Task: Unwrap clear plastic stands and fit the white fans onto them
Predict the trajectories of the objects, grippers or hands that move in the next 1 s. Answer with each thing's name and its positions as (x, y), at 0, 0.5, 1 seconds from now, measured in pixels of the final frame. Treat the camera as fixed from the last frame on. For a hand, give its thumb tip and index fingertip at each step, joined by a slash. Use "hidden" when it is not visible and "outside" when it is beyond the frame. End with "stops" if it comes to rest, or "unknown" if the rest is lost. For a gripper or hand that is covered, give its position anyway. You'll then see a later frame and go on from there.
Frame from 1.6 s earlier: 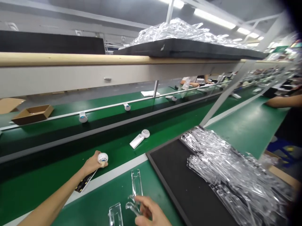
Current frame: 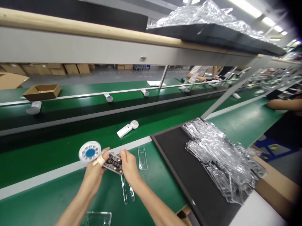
white handheld fan: (104, 158) (79, 132) (79, 132)
clear plastic stand: (113, 163) (82, 135) (82, 135)
left hand: (107, 151)/(107, 149) (108, 127)/(102, 119) (123, 123)/(120, 120)

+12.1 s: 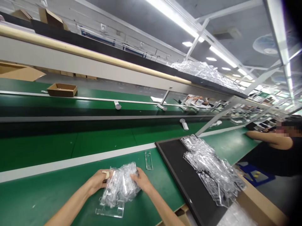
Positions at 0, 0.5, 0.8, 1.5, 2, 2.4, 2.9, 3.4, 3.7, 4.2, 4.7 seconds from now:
bunch of plastic-wrapped clear stands: (120, 185) (124, 185) (125, 183) (127, 180) (123, 176) (121, 179) (115, 195) (114, 197) (113, 186) (117, 183) (114, 184)
left hand: (116, 171)/(116, 175) (119, 173)/(112, 177) (118, 171)/(115, 174) (111, 176)/(108, 179) (101, 172)/(99, 177) (92, 175)/(88, 182) (105, 211)/(106, 192) (109, 204)/(106, 208) (111, 170)/(113, 168) (116, 167)/(117, 164) (115, 168)/(111, 170)

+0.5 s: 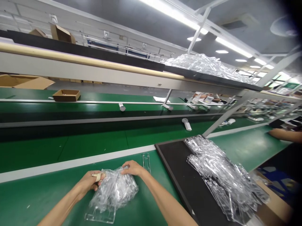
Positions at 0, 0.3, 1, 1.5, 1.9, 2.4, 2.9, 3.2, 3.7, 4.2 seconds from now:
bunch of plastic-wrapped clear stands: (115, 189) (116, 187) (112, 185) (104, 180) (101, 184) (98, 200) (100, 201) (104, 189) (109, 187) (102, 188)
left hand: (107, 176)/(102, 180) (107, 174)/(104, 177) (93, 180)/(92, 183) (77, 176)/(78, 181) (68, 178)/(66, 185) (82, 218)/(89, 197) (92, 210)/(90, 214) (102, 172)/(106, 170) (109, 170)/(111, 167) (104, 171)/(101, 173)
right hand: (121, 174)/(122, 167) (120, 167)/(122, 169) (130, 170)/(127, 169) (125, 166)/(123, 161) (123, 169)/(117, 170) (92, 211)/(90, 214) (116, 177)/(117, 169) (117, 179)/(120, 168) (120, 171)/(121, 172) (122, 173)/(119, 175)

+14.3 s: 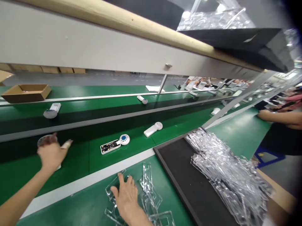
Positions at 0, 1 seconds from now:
white handheld fan: (50, 149) (8, 175)
white handheld fan: (115, 144) (111, 158)
clear plastic stand: (116, 183) (125, 166)
left hand: (76, 138)/(67, 135) (115, 140)/(110, 138)
right hand: (117, 187)/(120, 174) (124, 172)/(128, 152)

